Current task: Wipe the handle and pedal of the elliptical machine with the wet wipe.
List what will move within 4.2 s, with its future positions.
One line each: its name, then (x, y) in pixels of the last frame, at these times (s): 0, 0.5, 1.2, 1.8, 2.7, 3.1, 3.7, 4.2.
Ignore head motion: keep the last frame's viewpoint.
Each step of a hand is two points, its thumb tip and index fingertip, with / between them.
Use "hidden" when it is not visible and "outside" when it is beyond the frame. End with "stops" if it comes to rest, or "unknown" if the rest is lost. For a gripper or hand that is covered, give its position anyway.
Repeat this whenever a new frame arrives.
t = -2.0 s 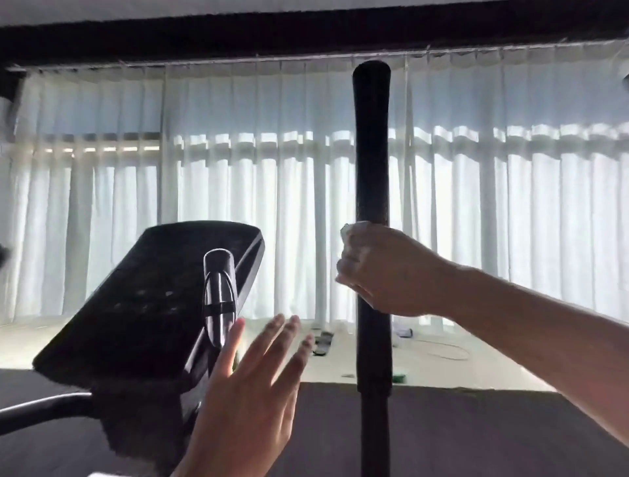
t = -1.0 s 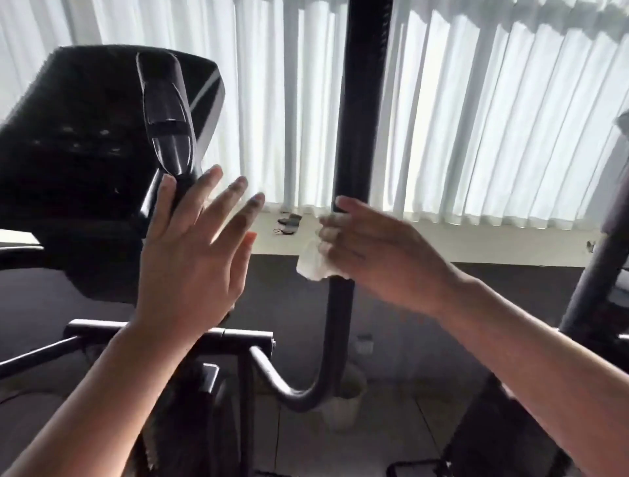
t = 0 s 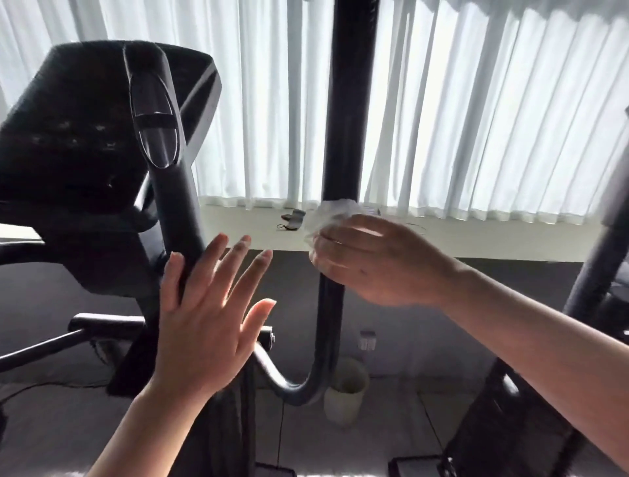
white wet wipe: (332, 218) (336, 224) (328, 330) (272, 379) (260, 367) (260, 361) (283, 358) (317, 353)
left hand: (269, 284)/(256, 245) (271, 290)/(267, 245) (258, 398)/(262, 367) (179, 424)/(182, 399) (177, 406)/(160, 369) (181, 416)/(164, 373) (168, 413)/(161, 373) (252, 422)/(250, 374)
right hand: (339, 242)/(324, 243) (324, 269)/(320, 249) (341, 300)/(321, 295) (281, 390)/(288, 372) (267, 379)/(269, 361) (266, 376)/(276, 360) unknown

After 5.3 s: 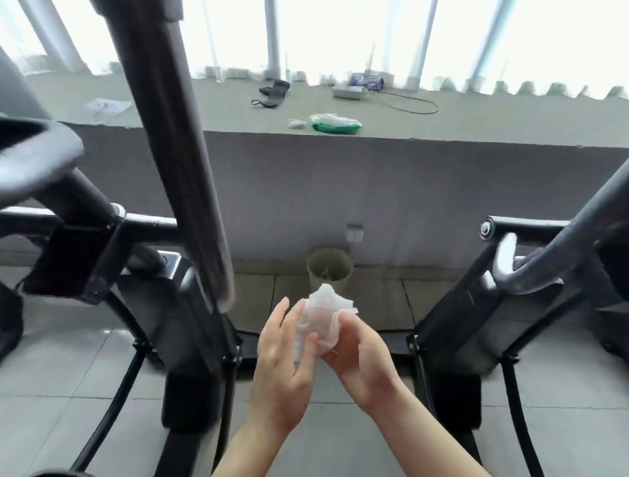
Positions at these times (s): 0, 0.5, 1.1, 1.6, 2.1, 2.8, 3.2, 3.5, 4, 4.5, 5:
white wet wipe: (322, 317) (322, 257) (259, 191) (227, 166) (192, 175) (170, 216) (215, 276) (212, 258) (239, 272) (210, 254) (160, 217)
left hand: (316, 332)/(307, 299) (306, 254)/(309, 252) (251, 195)/(251, 194) (224, 161)/(222, 173) (224, 222)/(214, 227) (226, 261)/(197, 265) (238, 284)/(222, 279) (243, 292)/(225, 288) (296, 251)/(284, 254) (324, 196)/(303, 196) (328, 175)/(302, 191)
right hand: (336, 320)/(313, 311) (353, 229)/(308, 246) (249, 182)/(248, 187) (211, 159)/(208, 177) (187, 172)/(182, 170) (196, 221)/(167, 233) (217, 268)/(197, 286) (210, 246)/(206, 247) (221, 262)/(177, 264) (240, 249)/(245, 279) (215, 238)/(214, 253)

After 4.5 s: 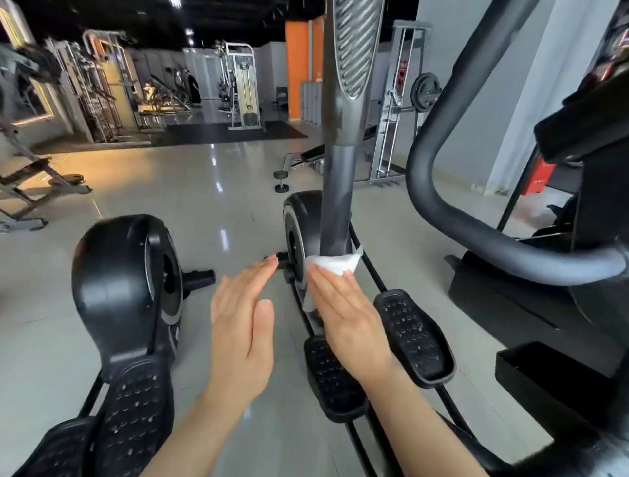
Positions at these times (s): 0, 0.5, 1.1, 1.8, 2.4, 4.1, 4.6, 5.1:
white wet wipe: (334, 267) (337, 216) outside outside hidden hidden hidden outside
left hand: (261, 291)/(273, 257) (258, 286)/(274, 254) (252, 125)/(271, 79) outside unknown
right hand: (328, 293)/(308, 275) (332, 261)/(319, 245) (338, 79)/(326, 79) outside unknown

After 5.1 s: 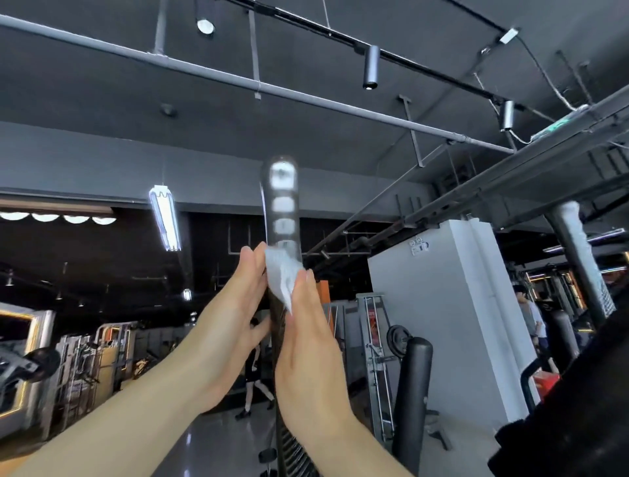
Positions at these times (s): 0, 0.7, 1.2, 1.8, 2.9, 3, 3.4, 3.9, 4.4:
white wet wipe: (284, 272) (286, 388) (296, 420) outside outside outside hidden outside hidden
left hand: (245, 243)/(263, 239) (251, 325)/(284, 310) outside/(266, 429) outside outside outside outside outside outside
right hand: (284, 318)/(298, 261) (292, 440)/(292, 378) (306, 463)/(328, 406) outside outside outside unknown

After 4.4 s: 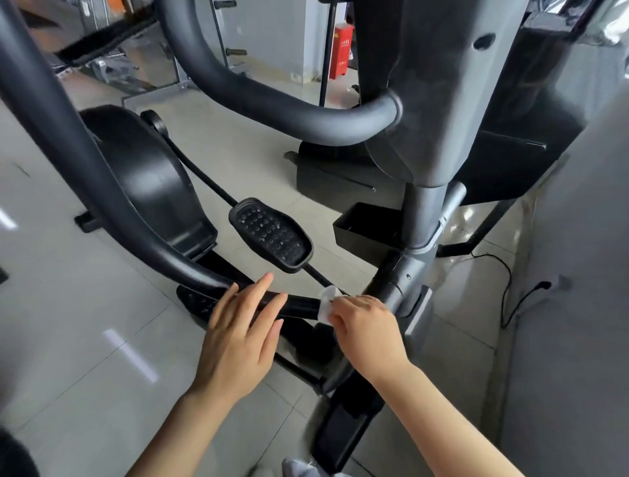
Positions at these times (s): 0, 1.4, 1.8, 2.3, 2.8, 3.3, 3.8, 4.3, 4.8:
white wet wipe: (329, 304) outside outside (194, 42) (175, 30) (379, 110) (328, 126) (362, 108) (306, 99)
left hand: (277, 312)/(278, 290) outside outside outside outside (244, 118)/(232, 35) (245, 143)/(232, 88) (245, 146)/(232, 86) (237, 143)/(233, 73)
right hand: (342, 324)/(342, 328) (196, 54)/outside outside (237, 141)/(225, 96) (238, 134)/(205, 86) (419, 122)/(365, 57) (366, 125)/(346, 104) (369, 149)/(356, 108) (337, 132)/(316, 114)

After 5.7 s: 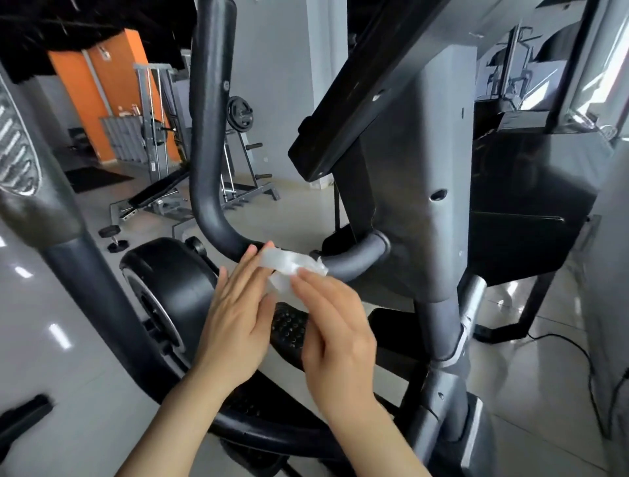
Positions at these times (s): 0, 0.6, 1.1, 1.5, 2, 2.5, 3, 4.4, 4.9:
white wet wipe: (291, 267) (338, 254) (327, 246) hidden outside hidden hidden (44, 303) (12, 178)
left hand: (267, 290)/(279, 247) (275, 296)/(283, 248) (238, 296)/(255, 250) outside unknown
right hand: (321, 294)/(297, 273) (371, 271)/(349, 251) (357, 269)/(335, 258) unknown

